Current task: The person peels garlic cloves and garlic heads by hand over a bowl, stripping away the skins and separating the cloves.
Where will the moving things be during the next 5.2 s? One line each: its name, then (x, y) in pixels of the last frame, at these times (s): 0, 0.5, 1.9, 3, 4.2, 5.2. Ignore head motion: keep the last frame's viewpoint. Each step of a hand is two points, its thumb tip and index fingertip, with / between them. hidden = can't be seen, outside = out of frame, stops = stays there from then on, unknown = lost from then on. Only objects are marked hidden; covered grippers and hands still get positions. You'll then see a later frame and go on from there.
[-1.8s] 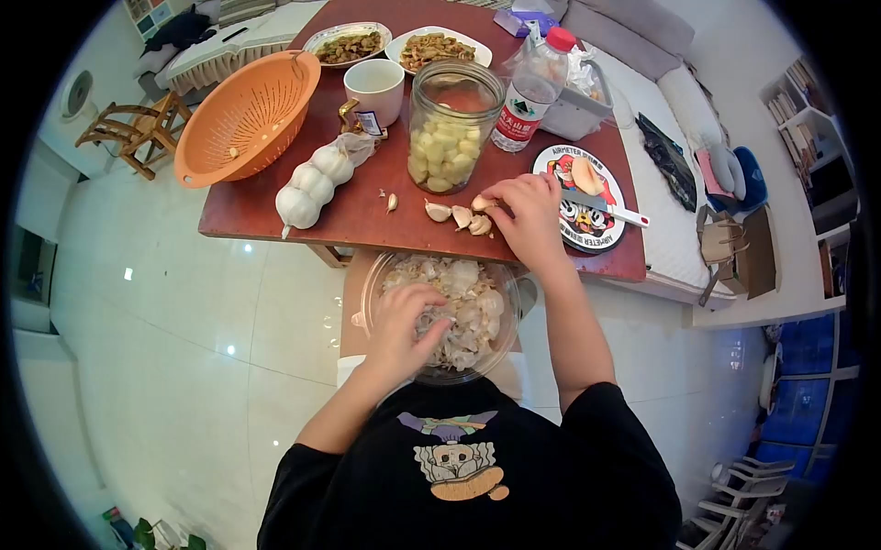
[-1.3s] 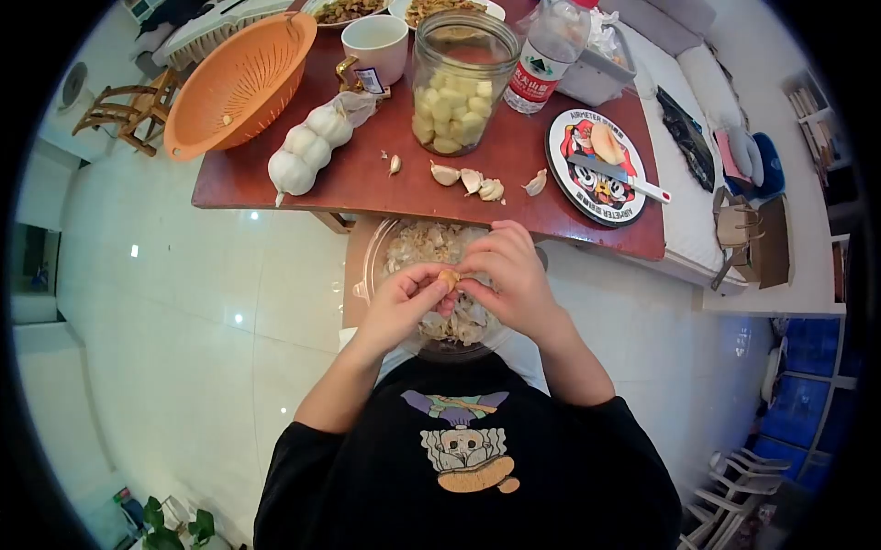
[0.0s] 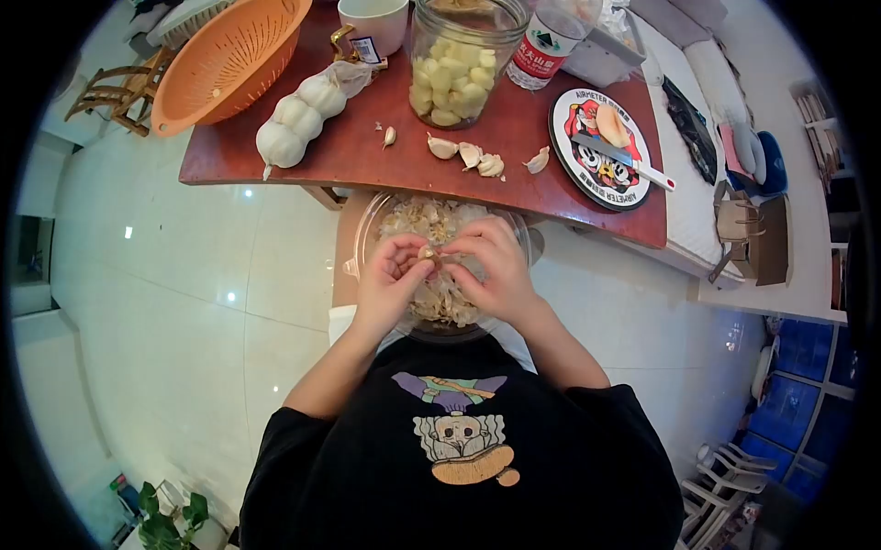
garlic clove: (429, 256) (437, 267) (436, 265) (423, 252) (432, 252) (440, 279)
left hand: (428, 262)/(424, 241) (444, 284)/(433, 261) (432, 273)/(439, 253) (432, 261)/(427, 235) (433, 261)/(429, 239) (434, 279)/(442, 265)
right hand: (455, 264)/(454, 249) (450, 272)/(454, 264) (446, 274)/(451, 267) (466, 260)/(467, 253) stops

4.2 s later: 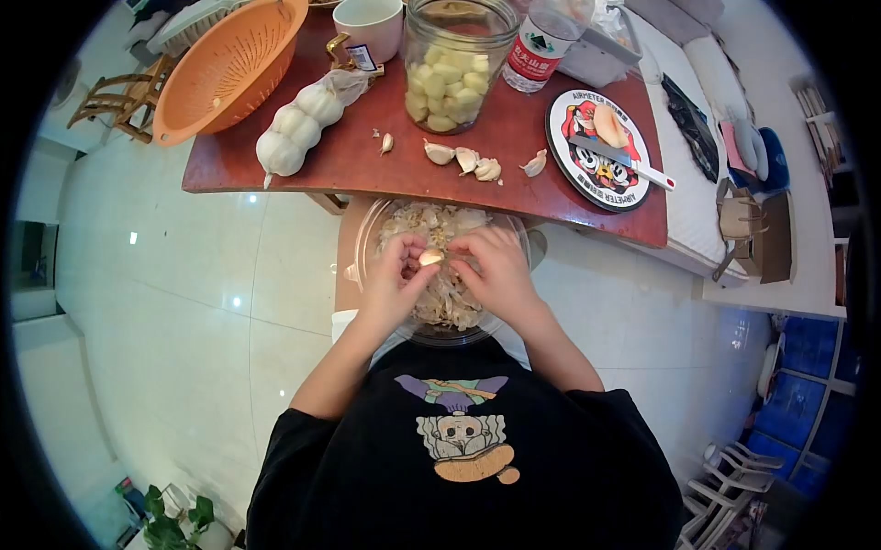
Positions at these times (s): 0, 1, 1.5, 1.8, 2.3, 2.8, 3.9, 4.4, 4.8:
garlic clove: (431, 257) (440, 283) (428, 256) (433, 259) (440, 274) (432, 262) (440, 272) (449, 277) (439, 272)
left hand: (432, 265)/(428, 244) (433, 283)/(441, 270) (420, 259)/(418, 251) (427, 263)/(420, 252) (428, 271)/(436, 262) (424, 263)/(426, 253) (446, 284)/(436, 256) (444, 285)/(441, 273) (435, 275)/(432, 266)
right hand: (457, 261)/(459, 253) (460, 261)/(463, 253) (462, 266)/(463, 260) (455, 269)/(457, 262) (466, 256)/(471, 252) (454, 267)/(456, 254) (447, 273)/(448, 264) (454, 263)/(450, 270) (456, 258)/(449, 259)

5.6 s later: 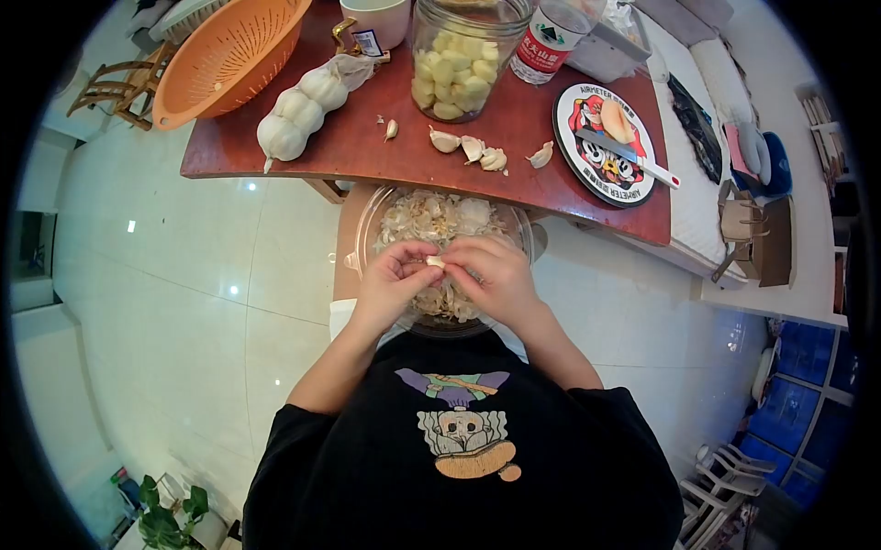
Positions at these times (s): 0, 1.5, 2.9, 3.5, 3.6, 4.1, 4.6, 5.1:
garlic clove: (435, 261) (434, 265) (425, 194) hidden hidden hidden hidden hidden
garlic clove: (472, 147) (472, 147) (472, 147) (472, 147) (472, 147) (472, 147) (478, 148) (478, 200)
left hand: (435, 269)/(433, 250) (439, 273)/(434, 239) (422, 201)/(405, 173) (361, 13)/(374, 18) (351, 60)/(362, 68) (437, 165)/(439, 139) (473, 155)/(471, 137) (469, 214)/(470, 196)
right hand: (452, 270)/(450, 259) (449, 269)/(454, 262) (462, 266)/(466, 258) (478, 279)/(482, 259) (483, 282)/(488, 264) (545, 421)/(589, 395) (491, 333)/(512, 314) (474, 216)/(491, 205)

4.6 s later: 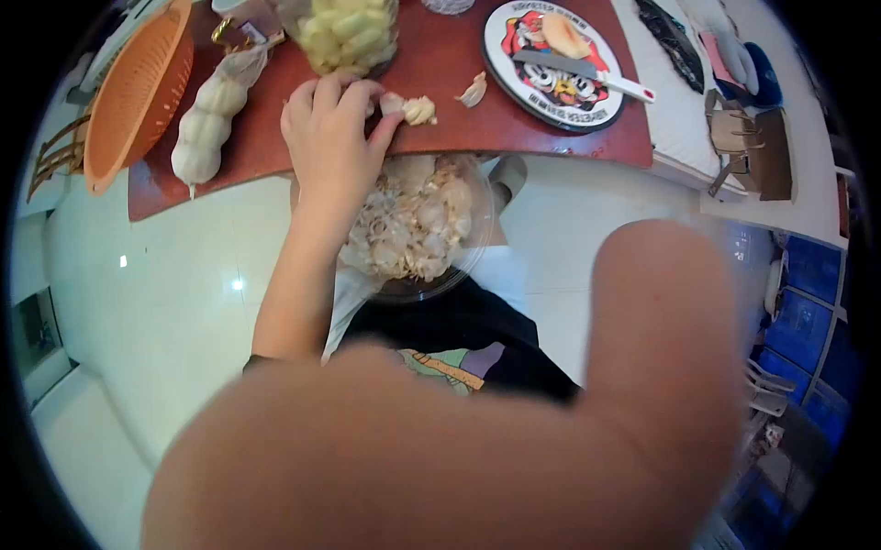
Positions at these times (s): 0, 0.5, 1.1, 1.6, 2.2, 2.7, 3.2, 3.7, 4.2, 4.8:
garlic clove: (391, 104) (391, 167) (383, 221) (356, 200) (389, 212) (392, 212) (386, 215) (390, 225) (379, 223) (388, 232)
left hand: (387, 113)/(377, 95) (386, 186)/(375, 168) (383, 231)/(375, 214) (355, 208)/(347, 197) (385, 222)/(386, 205) (388, 221)/(386, 202) (383, 226)/(379, 206) (383, 233)/(381, 218) (378, 224)/(377, 208) (372, 223)/(379, 217)
right hand: (363, 369)/(370, 355) (390, 187)/(409, 169) (390, 213)/(394, 208) (406, 208)/(411, 206) (400, 215)/(403, 208) (406, 210)/(411, 207) (398, 220)/(400, 211) (399, 213)/(404, 209) (398, 226)/(395, 213) (401, 227)/(403, 223)

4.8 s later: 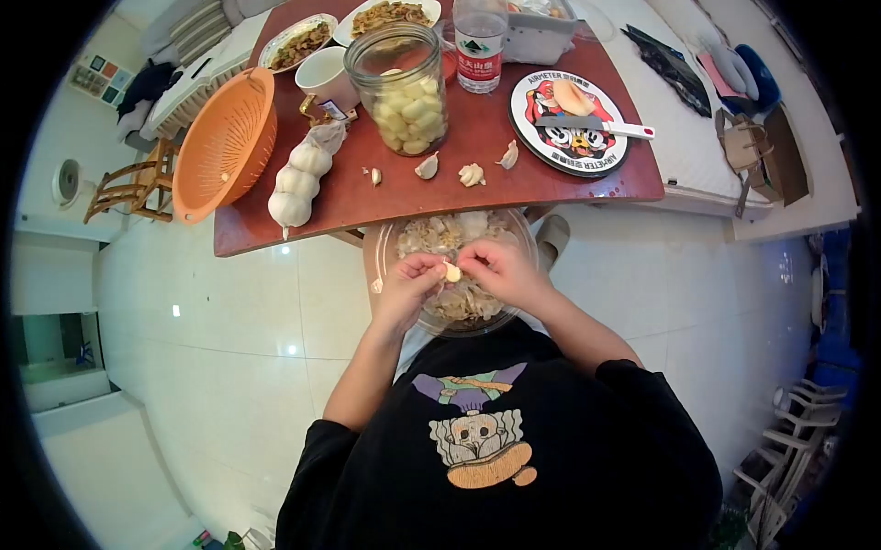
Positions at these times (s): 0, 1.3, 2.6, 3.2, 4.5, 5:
garlic clove: (452, 272) (451, 260) (448, 263) (442, 258) (439, 264) (431, 263)
left hand: (438, 266)/(444, 262) (446, 268)/(450, 252) (443, 273)/(439, 265) (433, 267)/(432, 264) (429, 265)/(433, 252) (421, 264)/(429, 250)

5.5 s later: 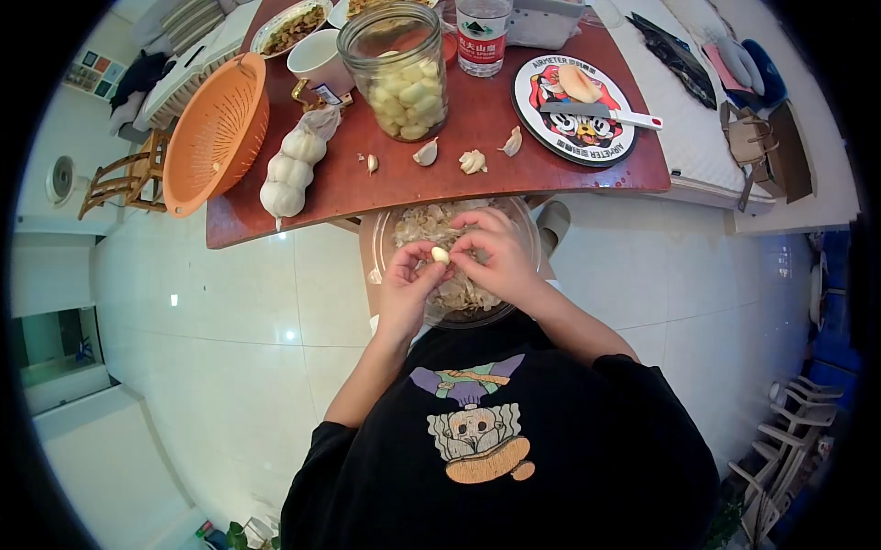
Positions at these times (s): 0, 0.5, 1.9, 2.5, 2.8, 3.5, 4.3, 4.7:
cluster of small garlic cloves: (472, 161) (472, 161) (472, 161) (470, 160) (466, 158) (443, 201) (428, 199) (421, 193)
left hand: (440, 263)/(434, 244) (431, 258)/(443, 244) (397, 156)/(381, 142) (434, 199)/(425, 196) (430, 239)/(431, 240) (438, 202)/(441, 195) (422, 199)/(424, 210) (408, 186)/(418, 199)
right hand: (457, 259)/(463, 254) (459, 258)/(465, 253) (462, 257)/(462, 250) (480, 183)/(478, 164) (466, 169)/(464, 148) (449, 204)/(452, 192) (430, 204)/(429, 195) (423, 208)/(426, 202)

